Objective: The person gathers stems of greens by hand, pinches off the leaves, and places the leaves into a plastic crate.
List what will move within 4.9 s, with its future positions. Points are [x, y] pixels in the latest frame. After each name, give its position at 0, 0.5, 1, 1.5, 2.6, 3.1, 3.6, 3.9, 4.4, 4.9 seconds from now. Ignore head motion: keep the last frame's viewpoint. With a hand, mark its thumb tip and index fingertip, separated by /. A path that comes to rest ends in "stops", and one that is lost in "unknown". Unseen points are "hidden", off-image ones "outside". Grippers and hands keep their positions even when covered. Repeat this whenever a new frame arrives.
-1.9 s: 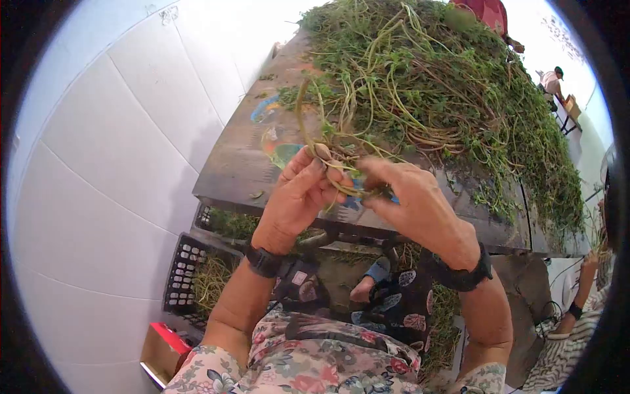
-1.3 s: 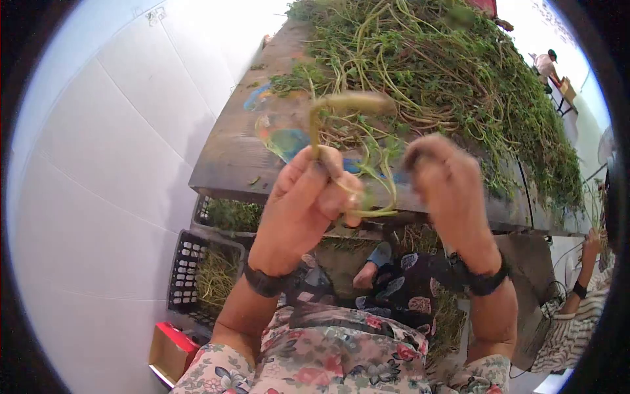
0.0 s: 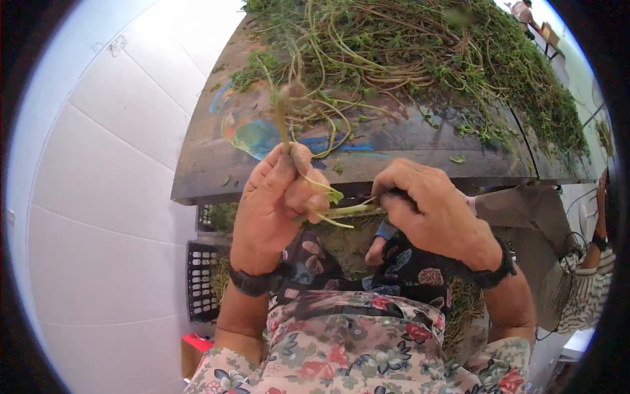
branching green stem: [298, 174] [300, 169] [282, 172] [266, 174] [314, 152] [304, 174] [282, 163] [283, 161] [289, 169] [294, 188]
left hand: [284, 152]/[299, 167] [282, 146]/[298, 154] [257, 143]/[271, 152] [249, 134]/[256, 161] [339, 135]/[341, 129] [316, 152]/[335, 174] [279, 136]/[303, 149] [278, 130]/[303, 142] [277, 140]/[301, 150] [291, 154]/[314, 163]
right hand: [391, 202]/[384, 192] [382, 223]/[374, 205] [397, 221]/[398, 219] [513, 112]/[503, 107] [360, 182]/[365, 167] [366, 184]/[359, 163] [458, 127]/[451, 125] [402, 177]/[389, 165] [400, 179]/[390, 181] [455, 167]/[447, 164]

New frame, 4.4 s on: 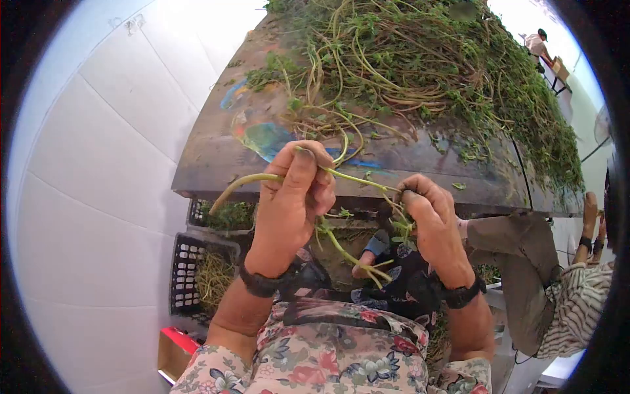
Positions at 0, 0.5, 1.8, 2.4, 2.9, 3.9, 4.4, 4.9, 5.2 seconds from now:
branching green stem: [305, 177] [311, 197] [250, 181] [268, 167] [272, 167] [277, 169] [296, 166] [268, 161] [279, 171]
thin stems with root: [337, 128] [337, 128] [337, 128] [337, 131] [455, 96] [464, 112] [381, 232] hidden hidden
left hand: [300, 148]/[321, 160] [314, 164]/[333, 175] [238, 141]/[254, 155] [275, 135]/[282, 140] [288, 141]/[291, 146] [289, 141]/[303, 156] [317, 146]/[331, 148] [260, 130]/[276, 131] [280, 147]/[298, 153]
right hand: [408, 199]/[397, 199] [458, 194]/[451, 190] [450, 150]/[436, 148] [349, 133]/[366, 128] [470, 71]/[464, 68] [470, 101]/[448, 110] [374, 209]/[366, 212] [392, 242]/[382, 246] [425, 229]/[414, 230]

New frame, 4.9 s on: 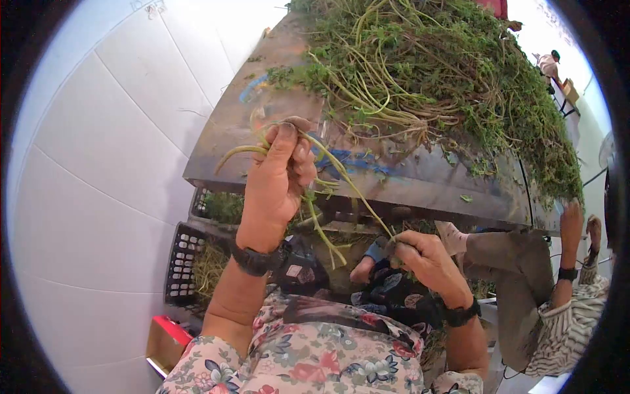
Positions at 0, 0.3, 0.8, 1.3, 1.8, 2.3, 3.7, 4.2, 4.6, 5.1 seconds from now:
branching green stem: [290, 158] [303, 168] [321, 205] [359, 250] [350, 233] [299, 214] [293, 162] [297, 162] [291, 166] [159, 199]
bunch of leafy stems: hidden hidden hidden hidden hidden hidden outside [480, 39] [495, 94] [471, 118]
left hand: [287, 126]/[303, 129] [307, 144]/[323, 153] [363, 196]/[364, 221] [390, 255]/[386, 254] [372, 228]/[373, 234] [300, 182]/[315, 191] [323, 144]/[324, 149] [326, 147]/[327, 151] [314, 140]/[318, 153] [155, 168]/[167, 170]
right hand: [401, 247]/[391, 250] [432, 237]/[421, 238] [475, 242]/[469, 237] [411, 235]/[411, 226] [390, 247]/[395, 235] [413, 255]/[408, 253] [523, 13]/[516, 16] [522, 74]/[516, 82] [533, 136]/[529, 142] [496, 175]/[493, 180]

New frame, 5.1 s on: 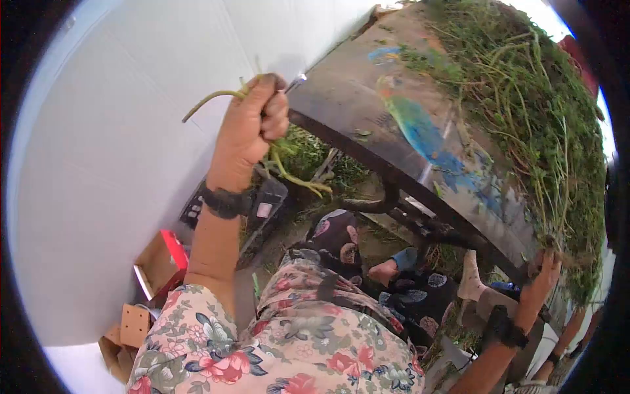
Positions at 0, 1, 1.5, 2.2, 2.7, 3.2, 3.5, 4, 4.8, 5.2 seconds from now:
bunch of leafy stems: [556, 192] [560, 198] [577, 224] [513, 230] [492, 205] [499, 195] [486, 191] [511, 175] [499, 170] [498, 171]
left hand: [270, 78]/[284, 87] [228, 142]/[233, 142] [364, 147]/[371, 156] [517, 255]/[537, 252] [497, 244]/[511, 238] [516, 229]/[522, 224] [510, 219]/[513, 209] [532, 195]/[529, 193] [519, 194]/[526, 184] [518, 198]/[521, 191]
right hand: [552, 250]/[547, 253] [553, 258]/[554, 258] [545, 284]/[555, 273] [512, 281]/[521, 263] [512, 263]/[518, 251] [525, 246]/[523, 245] [523, 235]/[523, 239] [539, 219]/[537, 218] [545, 221]/[533, 213] [544, 217]/[533, 207]

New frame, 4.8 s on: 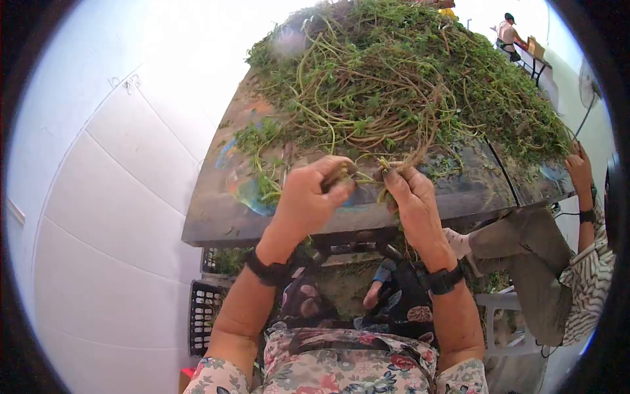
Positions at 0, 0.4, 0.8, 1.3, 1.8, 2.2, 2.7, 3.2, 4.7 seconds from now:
bunch of leafy stems: [305, 185] [304, 188] [267, 166] [228, 184] [317, 247] [323, 263] [311, 273] [310, 275] [303, 275]
left hand: [342, 182]/[345, 167] [347, 184]/[347, 176] [254, 130]/[262, 131] [154, 144]/[165, 142] [252, 158]/[279, 164] [311, 235]/[332, 237] [303, 262]/[312, 261] [306, 262]/[310, 262] [294, 271]/[298, 268]
right hand: [390, 173]/[379, 177] [381, 174]/[369, 176] [368, 226]/[356, 227] [376, 271]/[372, 267] [362, 257]/[362, 228] [335, 279]/[333, 266] [339, 274]/[343, 270] [349, 263]/[348, 264] [351, 276]/[353, 267]

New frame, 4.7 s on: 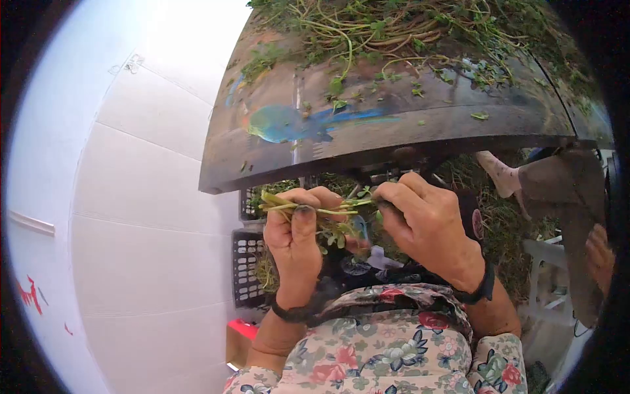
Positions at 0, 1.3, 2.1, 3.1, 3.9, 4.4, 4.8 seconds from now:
bunch of leafy stems: [320, 210] [322, 217] [332, 224] [332, 219] [308, 210] [283, 200] [297, 198]
left hand: [304, 206]/[313, 201] [303, 211]/[311, 211] [319, 223]/[328, 220] [311, 203]/[322, 207] [266, 185]/[283, 187] [234, 184]/[251, 177] [264, 184]/[279, 176]
right hand: [387, 209]/[388, 197] [435, 200]/[428, 184] [438, 182]/[431, 182] [403, 214]/[397, 199] [387, 224]/[384, 212] [420, 204]/[414, 193] [350, 226]/[345, 233]

